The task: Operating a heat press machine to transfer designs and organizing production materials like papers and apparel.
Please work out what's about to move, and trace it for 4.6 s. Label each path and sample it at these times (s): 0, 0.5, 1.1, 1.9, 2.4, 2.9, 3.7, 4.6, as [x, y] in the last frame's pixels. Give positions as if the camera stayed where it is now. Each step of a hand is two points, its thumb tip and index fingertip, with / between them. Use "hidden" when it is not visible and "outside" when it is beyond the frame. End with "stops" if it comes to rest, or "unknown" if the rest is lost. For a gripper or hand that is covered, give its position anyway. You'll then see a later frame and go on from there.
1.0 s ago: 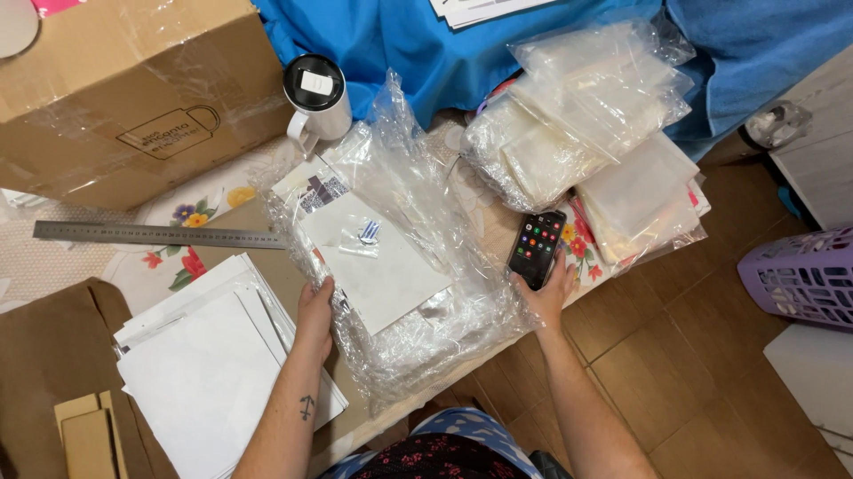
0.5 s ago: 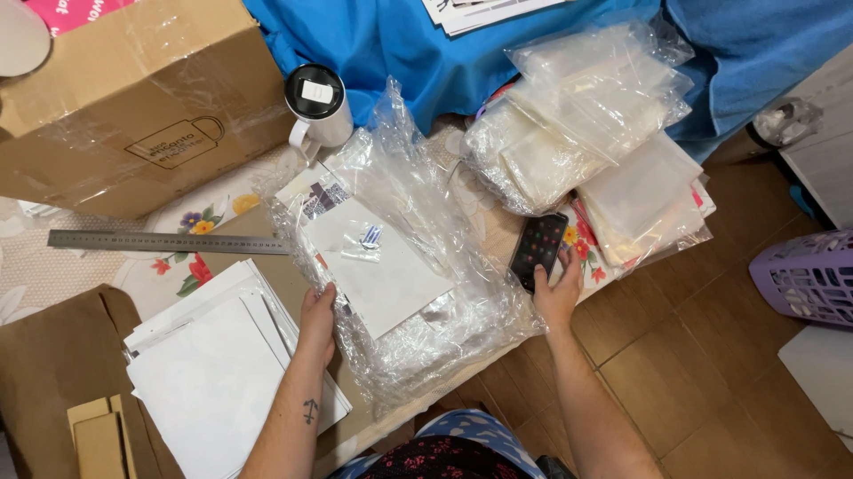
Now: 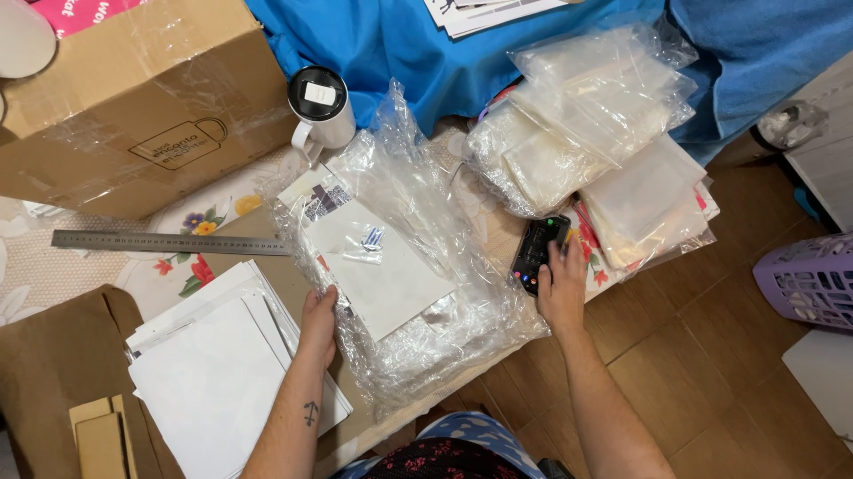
black smartphone: [540, 253] [540, 253] [546, 251] [549, 235] [529, 264] stops
white paper sheet: [215, 392] [215, 392] [215, 392] [215, 392] [215, 392] [206, 399] [203, 403] [191, 424]
left hand: [329, 290]/[321, 290] [328, 292]/[324, 290] [330, 292]/[328, 290] [337, 337]/[317, 319] outside/[164, 472] [153, 461]/[149, 435] outside outside
right hand: [545, 266]/[548, 243] [533, 270]/[543, 246] [515, 278]/[585, 250] [537, 252]/[574, 232] [236, 397]/[235, 353] [213, 377]/[252, 345] [195, 385]/[176, 335] [139, 393]/[155, 365]

